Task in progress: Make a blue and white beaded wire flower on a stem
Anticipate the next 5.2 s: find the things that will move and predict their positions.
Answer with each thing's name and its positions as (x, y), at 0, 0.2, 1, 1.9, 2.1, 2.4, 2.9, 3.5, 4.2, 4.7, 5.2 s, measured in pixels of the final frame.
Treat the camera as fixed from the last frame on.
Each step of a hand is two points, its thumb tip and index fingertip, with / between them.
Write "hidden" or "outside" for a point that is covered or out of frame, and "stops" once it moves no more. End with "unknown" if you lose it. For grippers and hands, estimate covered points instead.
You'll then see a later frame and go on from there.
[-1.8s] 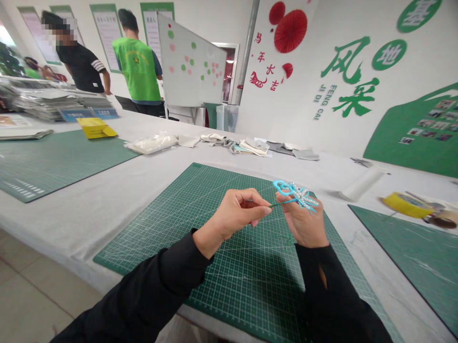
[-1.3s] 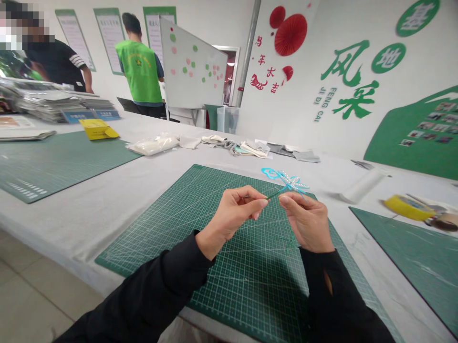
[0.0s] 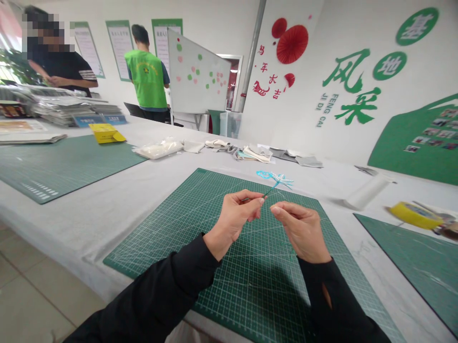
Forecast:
blue and white beaded wire flower on a green stem: (276, 182) (276, 183) (267, 176) (273, 185) (270, 181) (272, 183) (273, 184) (273, 183) (256, 176) (262, 166) (274, 149)
left hand: (268, 200)/(265, 200) (267, 199)/(264, 200) (262, 195)/(260, 195) (266, 201)/(264, 201) (264, 197)/(262, 198) (265, 198)/(262, 199) (269, 201)/(266, 201) (266, 199)/(263, 199) (251, 190)/(250, 191) (256, 179)/(254, 181) (265, 164)/(264, 165)
right hand: (272, 210)/(272, 209) (272, 210)/(273, 208) (296, 222)/(290, 220) (271, 208)/(266, 207) (273, 208)/(269, 209) (278, 205)/(271, 191) (272, 205)/(267, 205) (272, 205)/(266, 207) (290, 196)/(284, 200) (300, 172)/(292, 179) (323, 193)/(318, 194)

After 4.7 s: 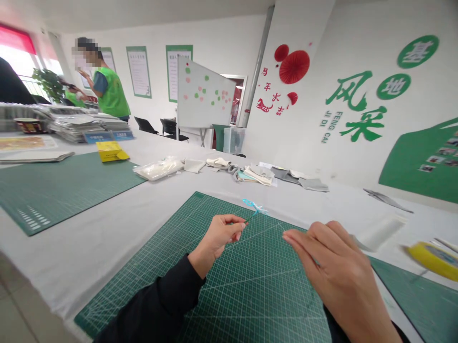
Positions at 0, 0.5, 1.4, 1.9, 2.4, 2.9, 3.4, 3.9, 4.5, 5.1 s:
blue and white beaded wire flower on a green stem: (255, 210) (268, 197) (279, 207) (288, 234) (288, 274) (296, 312) (318, 324) (309, 247) (323, 238) (345, 260)
left hand: (249, 226)/(247, 226) (257, 215)/(257, 213) (265, 223)/(264, 222) (266, 240)/(267, 242) (258, 260)/(264, 267) (264, 283)/(272, 294) (283, 299)/(291, 301) (281, 248)/(284, 248) (292, 258)/(292, 260) (315, 289)/(312, 295)
right hand: (293, 240)/(285, 243) (323, 254)/(318, 250) (347, 244)/(340, 237) (348, 248)/(350, 242) (341, 240)/(341, 236) (323, 224)/(320, 216) (304, 215)/(300, 213) (280, 234)/(276, 223) (294, 245)/(291, 249) (287, 245)/(283, 256)

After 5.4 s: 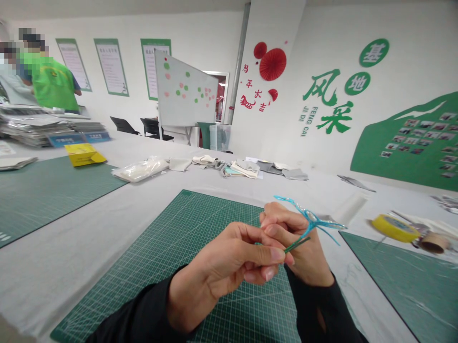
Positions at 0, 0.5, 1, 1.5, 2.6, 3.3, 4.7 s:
blue and white beaded wire flower on a green stem: (310, 222) (313, 225) (293, 232) (261, 239) (246, 227) (238, 225) (232, 219)
left hand: (290, 255)/(290, 266) (294, 252)/(282, 258) (277, 260)/(267, 261) (250, 259)/(245, 261) (239, 250)/(237, 249) (233, 246)/(231, 244) (228, 241)/(226, 238)
right hand: (264, 226)/(263, 233) (268, 220)/(272, 227) (274, 231)/(277, 237) (255, 242)/(259, 252) (250, 250)/(250, 249) (242, 255)/(242, 255) (247, 246)/(242, 230)

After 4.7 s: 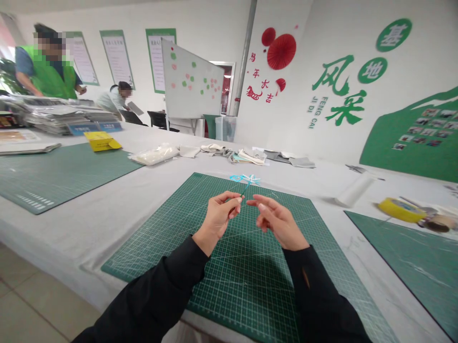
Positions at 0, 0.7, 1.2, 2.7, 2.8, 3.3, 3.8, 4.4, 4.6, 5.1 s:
blue and white beaded wire flower on a green stem: (247, 182) (243, 181) (246, 189) (261, 199) (260, 195) (254, 190) (274, 207) (282, 214) (281, 213) (269, 198)
left hand: (243, 200)/(241, 199) (240, 199)/(240, 198) (234, 204)/(235, 203) (248, 213)/(248, 213) (248, 211)/(248, 211) (245, 208)/(247, 207) (262, 226)/(257, 229) (269, 233)/(265, 237) (267, 230)/(261, 232) (260, 216)/(254, 218)
right hand: (261, 204)/(254, 196) (262, 206)/(260, 211) (270, 208)/(266, 206) (273, 209)/(274, 210) (272, 206)/(272, 200) (256, 210)/(253, 214) (256, 207)/(254, 209) (254, 209)/(250, 214) (257, 206)/(255, 212) (264, 203)/(262, 202)

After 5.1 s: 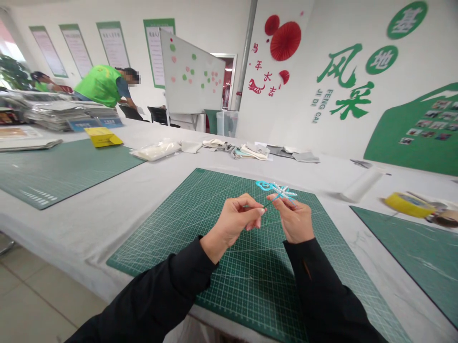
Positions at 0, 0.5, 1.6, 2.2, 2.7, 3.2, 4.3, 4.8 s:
blue and white beaded wire flower on a green stem: (277, 192) (262, 179) (256, 177) (252, 174) (252, 172) (252, 175) (256, 179) (259, 182)
left hand: (268, 211)/(262, 213) (257, 198)/(252, 203) (250, 195)/(248, 198) (251, 194)/(249, 195) (249, 194)/(247, 194) (252, 197)/(247, 196) (253, 197)/(252, 197) (251, 199)/(251, 199)
right hand: (271, 198)/(268, 197) (266, 200)/(265, 199) (264, 203)/(260, 207) (264, 203)/(262, 206) (261, 204)/(259, 206) (261, 204)/(258, 206) (269, 201)/(265, 201) (280, 203)/(276, 199)

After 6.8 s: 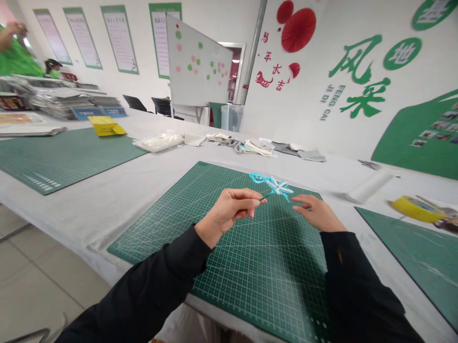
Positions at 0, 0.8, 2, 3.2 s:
blue and white beaded wire flower on a green stem: (273, 187) (270, 185) (288, 196) (270, 178)
left hand: (261, 203)/(261, 202) (261, 202)/(261, 201) (273, 214)/(266, 216) (262, 196)/(258, 197)
right hand: (290, 205)/(291, 201) (269, 200)/(271, 204) (269, 201)/(269, 203) (267, 202)/(268, 202)

